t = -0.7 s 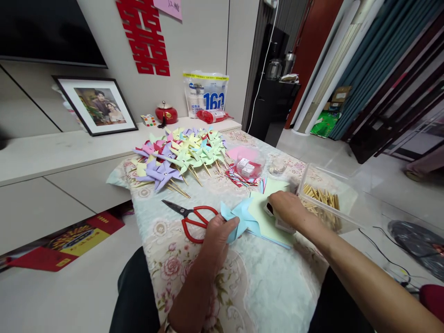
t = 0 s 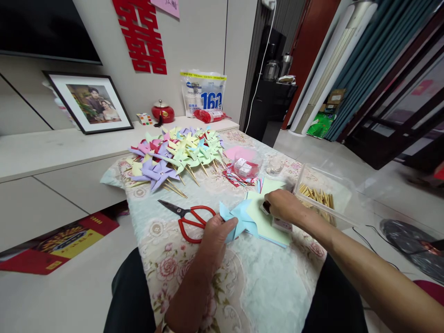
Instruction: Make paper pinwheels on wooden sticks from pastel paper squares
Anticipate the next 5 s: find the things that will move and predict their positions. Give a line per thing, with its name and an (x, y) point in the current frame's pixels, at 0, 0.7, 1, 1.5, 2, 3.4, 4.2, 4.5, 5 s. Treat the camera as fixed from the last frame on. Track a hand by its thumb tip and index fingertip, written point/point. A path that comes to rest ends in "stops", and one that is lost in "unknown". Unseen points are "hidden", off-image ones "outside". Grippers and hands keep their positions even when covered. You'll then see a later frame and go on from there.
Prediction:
small metal pin: hidden hidden (259, 207) (255, 215) (242, 210) hidden hidden hidden hidden
right hand: (273, 206)/(270, 207) (272, 200)/(264, 202) (263, 208)/(260, 208) (259, 213)/(257, 215) (246, 209)/(242, 213) (243, 218)/(243, 223) (242, 219)/(242, 224) (241, 219)/(242, 224) (240, 218)/(245, 209)

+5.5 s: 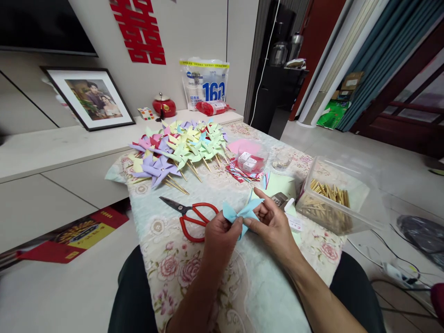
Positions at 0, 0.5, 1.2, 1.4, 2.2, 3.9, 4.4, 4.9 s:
left hand: (244, 217)/(242, 216) (244, 218)/(242, 212) (247, 220)/(244, 217) (249, 220)/(246, 215) (249, 221)/(247, 215) (332, 199)/(333, 197) (332, 204)/(333, 195) (330, 148)/(343, 139)
right hand: (245, 218)/(253, 187) (245, 219)/(251, 191) (246, 218)/(249, 194) (247, 218)/(247, 196) (246, 219)/(251, 226) unknown

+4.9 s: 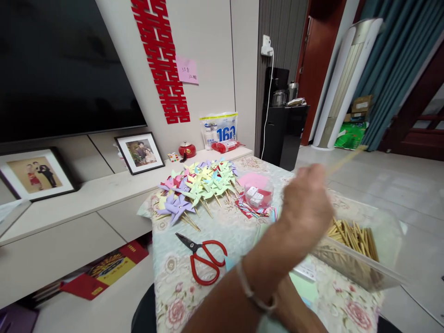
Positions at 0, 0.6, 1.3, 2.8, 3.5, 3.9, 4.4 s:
light blue paper pinwheel: hidden (280, 257) (293, 260) (270, 265) (276, 279) (276, 278) (272, 276)
wooden stick: (336, 166) (241, 246) (248, 239) (257, 252) (264, 259) stops
left hand: (312, 192)/(324, 183) (247, 236)/(245, 225) (249, 243)/(250, 231) (259, 257)/(262, 252) (262, 261)/(269, 261) stops

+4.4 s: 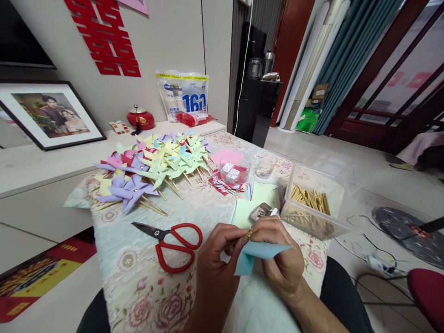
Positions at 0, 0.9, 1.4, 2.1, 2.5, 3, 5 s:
light blue paper pinwheel: (258, 253) (255, 253) (255, 254) (254, 252) (254, 253) (257, 251) (221, 224)
left hand: (244, 241)/(250, 236) (241, 243)/(247, 235) (240, 245)/(248, 234) (236, 247)/(248, 238) stops
right hand: (263, 239)/(251, 244) (262, 239)/(249, 242) (263, 240)/(249, 241) (261, 238)/(249, 243) (262, 238)/(249, 243) (262, 240)/(256, 240) (239, 217)/(229, 209)

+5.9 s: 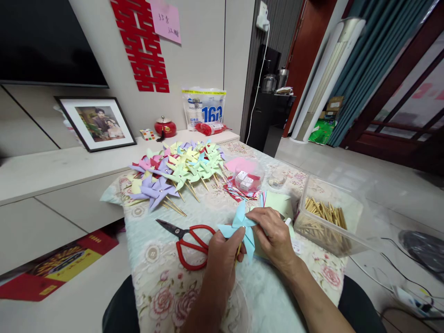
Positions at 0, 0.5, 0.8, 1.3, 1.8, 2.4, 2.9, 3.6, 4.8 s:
light blue paper pinwheel: (240, 228) (240, 226) (237, 225) (234, 226) (240, 229) (242, 230) (238, 227) (231, 223) (241, 211)
wooden stick: (238, 252) (238, 251) (234, 250) hidden hidden hidden hidden (232, 262) (242, 252)
left hand: (246, 226)/(241, 238) (246, 226)/(242, 239) (240, 222)/(236, 235) (238, 224)/(234, 233) (247, 230)/(246, 235) (249, 232)/(248, 235) (245, 227)/(241, 234) (235, 221)/(231, 234) (227, 220)/(215, 207)
right hand: (255, 222)/(245, 217) (254, 222)/(246, 218) (253, 222)/(251, 214) (254, 224)/(246, 222) (255, 223)/(261, 233) (254, 222)/(261, 232) (256, 222)/(260, 231) (245, 227)/(241, 225) (233, 271)/(243, 275)

